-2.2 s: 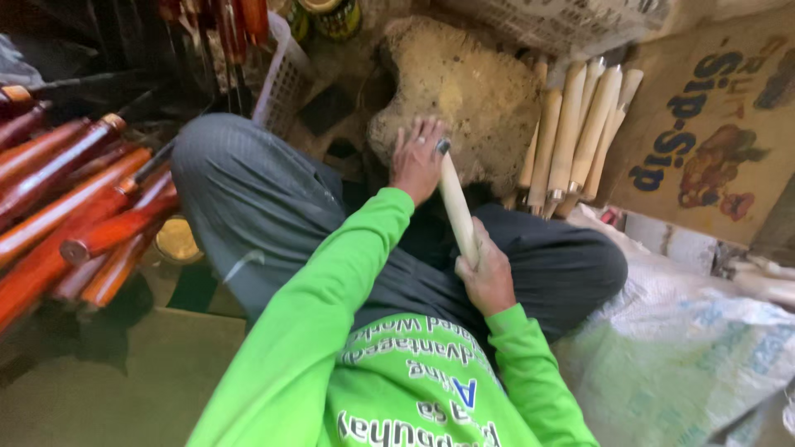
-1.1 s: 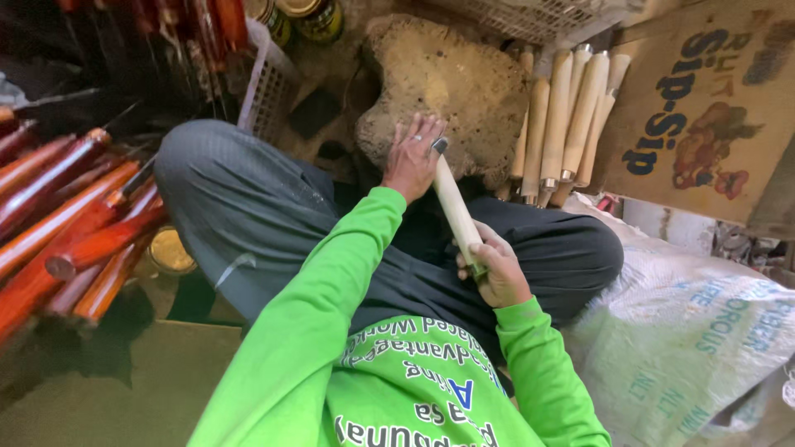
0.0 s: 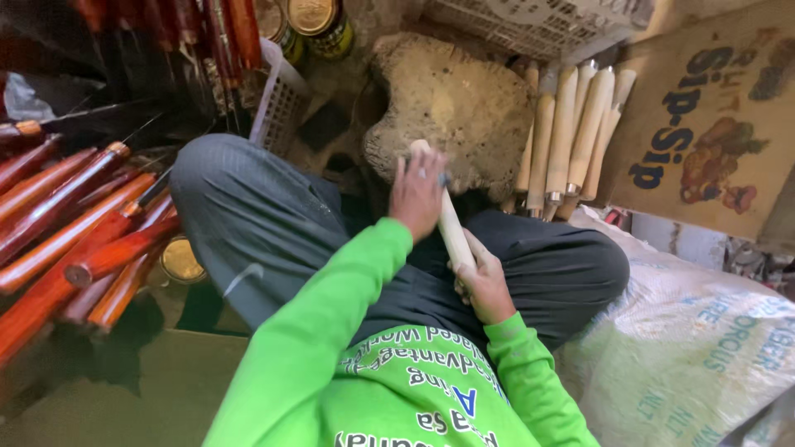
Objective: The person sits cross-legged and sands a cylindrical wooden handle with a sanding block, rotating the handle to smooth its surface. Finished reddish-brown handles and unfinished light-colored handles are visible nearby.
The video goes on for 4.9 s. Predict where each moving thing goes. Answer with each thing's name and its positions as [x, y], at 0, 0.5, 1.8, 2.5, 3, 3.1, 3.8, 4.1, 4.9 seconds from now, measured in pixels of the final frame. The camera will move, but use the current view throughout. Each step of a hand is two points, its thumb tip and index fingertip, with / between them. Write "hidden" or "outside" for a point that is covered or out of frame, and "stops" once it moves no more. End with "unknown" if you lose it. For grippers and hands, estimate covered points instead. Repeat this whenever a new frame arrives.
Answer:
small dark sanding block: [439, 180] [451, 204] [438, 170] [451, 191] [444, 176] [441, 152] [453, 188] [447, 187] [441, 173]
left hand: [449, 186]/[451, 151] [458, 191]/[455, 158] [454, 170]/[454, 141] [457, 184]/[458, 153] [456, 183]/[458, 150] [454, 152]/[451, 121] [458, 189]/[463, 157] [451, 180]/[452, 147] [451, 170]/[447, 136]
right hand: [460, 265]/[460, 223] [458, 263]/[458, 222] [460, 260]/[475, 217] [457, 266]/[472, 221] [457, 265]/[471, 221] [457, 263]/[471, 219] [464, 261]/[462, 227] stops

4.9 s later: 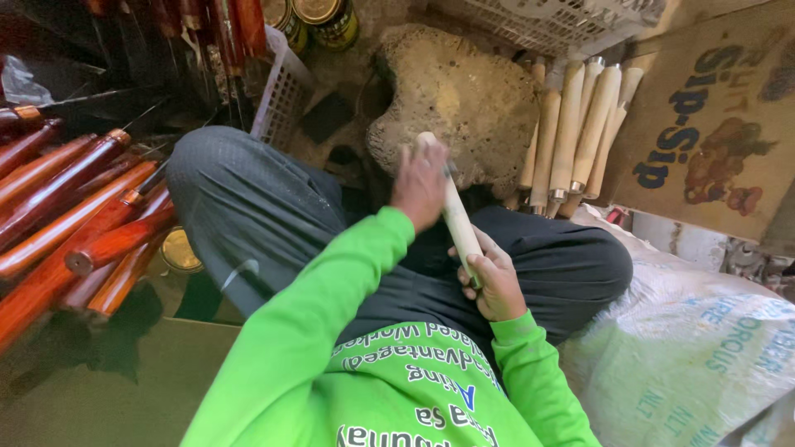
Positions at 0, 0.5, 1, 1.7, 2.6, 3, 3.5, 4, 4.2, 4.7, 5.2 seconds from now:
pale cylindrical wooden handle: [453, 210] [447, 211] [447, 212] [445, 209] [445, 213] [440, 211] [441, 213] [436, 212] stops
small dark sanding block: [443, 171] [442, 167] [440, 170] [444, 185] [430, 154] [433, 164] [428, 155] [430, 159] [424, 156] stops
left hand: [454, 169]/[451, 134] [451, 169]/[448, 134] [448, 168]/[445, 134] [450, 189]/[451, 156] [442, 152]/[439, 124] [439, 166]/[442, 134] [435, 159]/[430, 129] [439, 159]/[438, 131] [436, 141]/[434, 115] [434, 158]/[432, 126] [434, 161]/[426, 136]
right hand: [471, 257]/[465, 224] [458, 267]/[457, 228] [457, 266]/[457, 228] [451, 267]/[456, 226] [468, 257]/[455, 224] [450, 267]/[449, 227] [449, 267]/[456, 222] [442, 267]/[456, 222] [454, 260]/[450, 226] [452, 268]/[448, 232] [453, 267]/[452, 231]

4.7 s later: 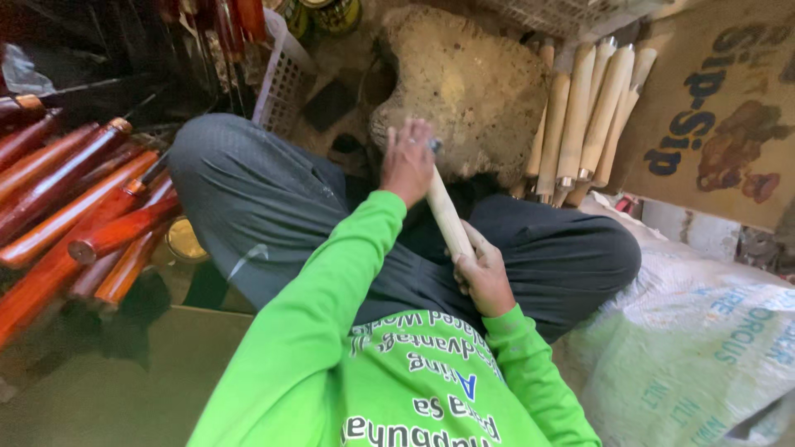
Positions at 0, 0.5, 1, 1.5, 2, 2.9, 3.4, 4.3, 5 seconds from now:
pale cylindrical wooden handle: [442, 205] [442, 206] [441, 201] [443, 206] [443, 204] [443, 205] [455, 199] [461, 204] [454, 208]
small dark sanding block: [431, 145] [425, 146] [430, 141] [440, 174] [449, 195] [449, 204] [433, 160] [443, 136] [448, 179]
left hand: [439, 144]/[437, 110] [440, 147]/[431, 121] [440, 151]/[439, 124] [443, 178]/[441, 142] [456, 180]/[453, 150] [455, 182]/[457, 151] [439, 152]/[441, 123] [456, 124]/[453, 96] [453, 173]/[453, 142]
right hand: [458, 257]/[454, 220] [459, 256]/[458, 219] [459, 251]/[454, 217] [459, 251]/[454, 218] [461, 248]/[453, 217] [458, 246]/[450, 215] [461, 254]/[479, 212] [480, 242]/[479, 210] [459, 258]/[470, 218]

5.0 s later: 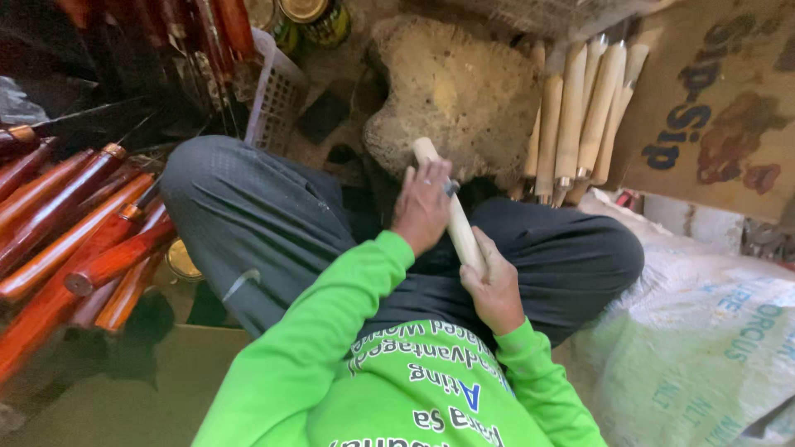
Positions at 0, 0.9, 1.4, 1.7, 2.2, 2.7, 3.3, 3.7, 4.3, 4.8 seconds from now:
small dark sanding block: [447, 187] [426, 151] [444, 149] [439, 148] [445, 151] [439, 160] [457, 208] [470, 229] [450, 179] [442, 183]
left hand: [452, 181]/[451, 150] [441, 132]/[434, 108] [457, 147]/[457, 119] [454, 143]/[454, 112] [457, 159]/[457, 129] [453, 169]/[449, 135] [465, 194]/[463, 163] [469, 206]/[476, 173] [459, 182]/[461, 154] [451, 188]/[452, 155]
right hand: [462, 267]/[472, 226] [463, 270]/[475, 227] [467, 272]/[479, 230] [477, 267]/[491, 224] [471, 270]/[481, 234] [468, 267]/[477, 232] [466, 267]/[477, 231] [464, 266]/[474, 230] [476, 261]/[474, 226] [464, 268]/[467, 230]

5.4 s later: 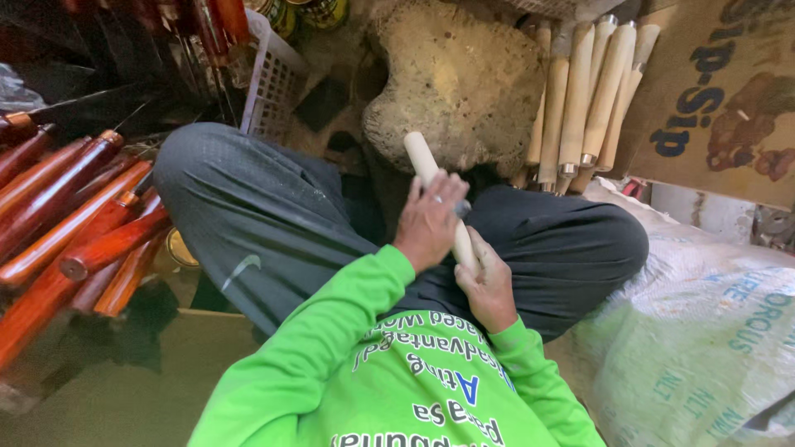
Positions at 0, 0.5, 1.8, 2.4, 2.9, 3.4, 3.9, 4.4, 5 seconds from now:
pale cylindrical wooden handle: [448, 209] [445, 210] [456, 191] [456, 197] [455, 198] [458, 198] [455, 201] stops
small dark sanding block: [458, 207] [439, 184] [474, 221] [456, 174] [445, 149] [447, 155] [449, 172] [456, 197] [441, 166]
left hand: [465, 198]/[469, 168] [447, 176]/[449, 145] [476, 216]/[488, 178] [462, 169]/[463, 132] [459, 153]/[459, 117] [458, 157]/[453, 120] [455, 166]/[453, 128] [459, 177]/[457, 143] [450, 164]/[450, 131]
right hand: [456, 262]/[466, 219] [454, 262]/[466, 219] [460, 247]/[476, 203] [460, 251]/[477, 207] [461, 248]/[477, 205] [471, 248]/[472, 208] [460, 247]/[469, 202] [455, 253]/[470, 207] [456, 258]/[472, 212]

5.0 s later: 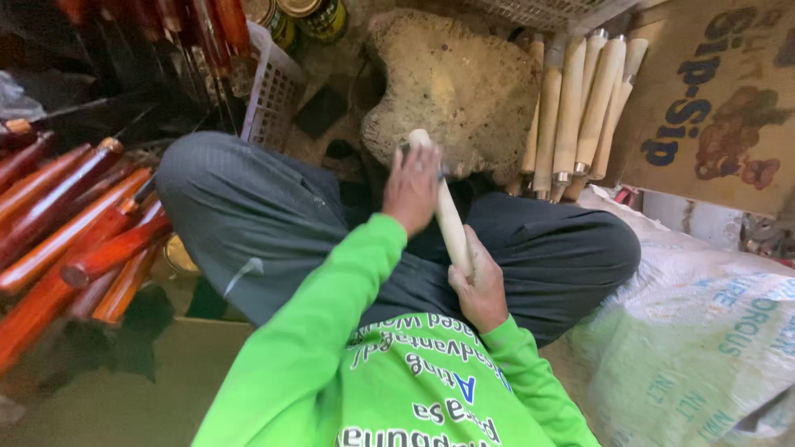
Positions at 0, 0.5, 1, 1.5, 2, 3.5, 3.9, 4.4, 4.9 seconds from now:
small dark sanding block: [436, 174] [437, 171] [434, 172] [437, 170] [440, 165] [432, 152] [441, 180] [439, 183] [430, 172]
left hand: [445, 172]/[445, 140] [447, 175]/[446, 140] [446, 166]/[441, 138] [449, 166]/[448, 134] [451, 162]/[450, 129] [441, 152]/[440, 119] [448, 180]/[448, 144] [445, 184]/[448, 152] [439, 172]/[440, 140]

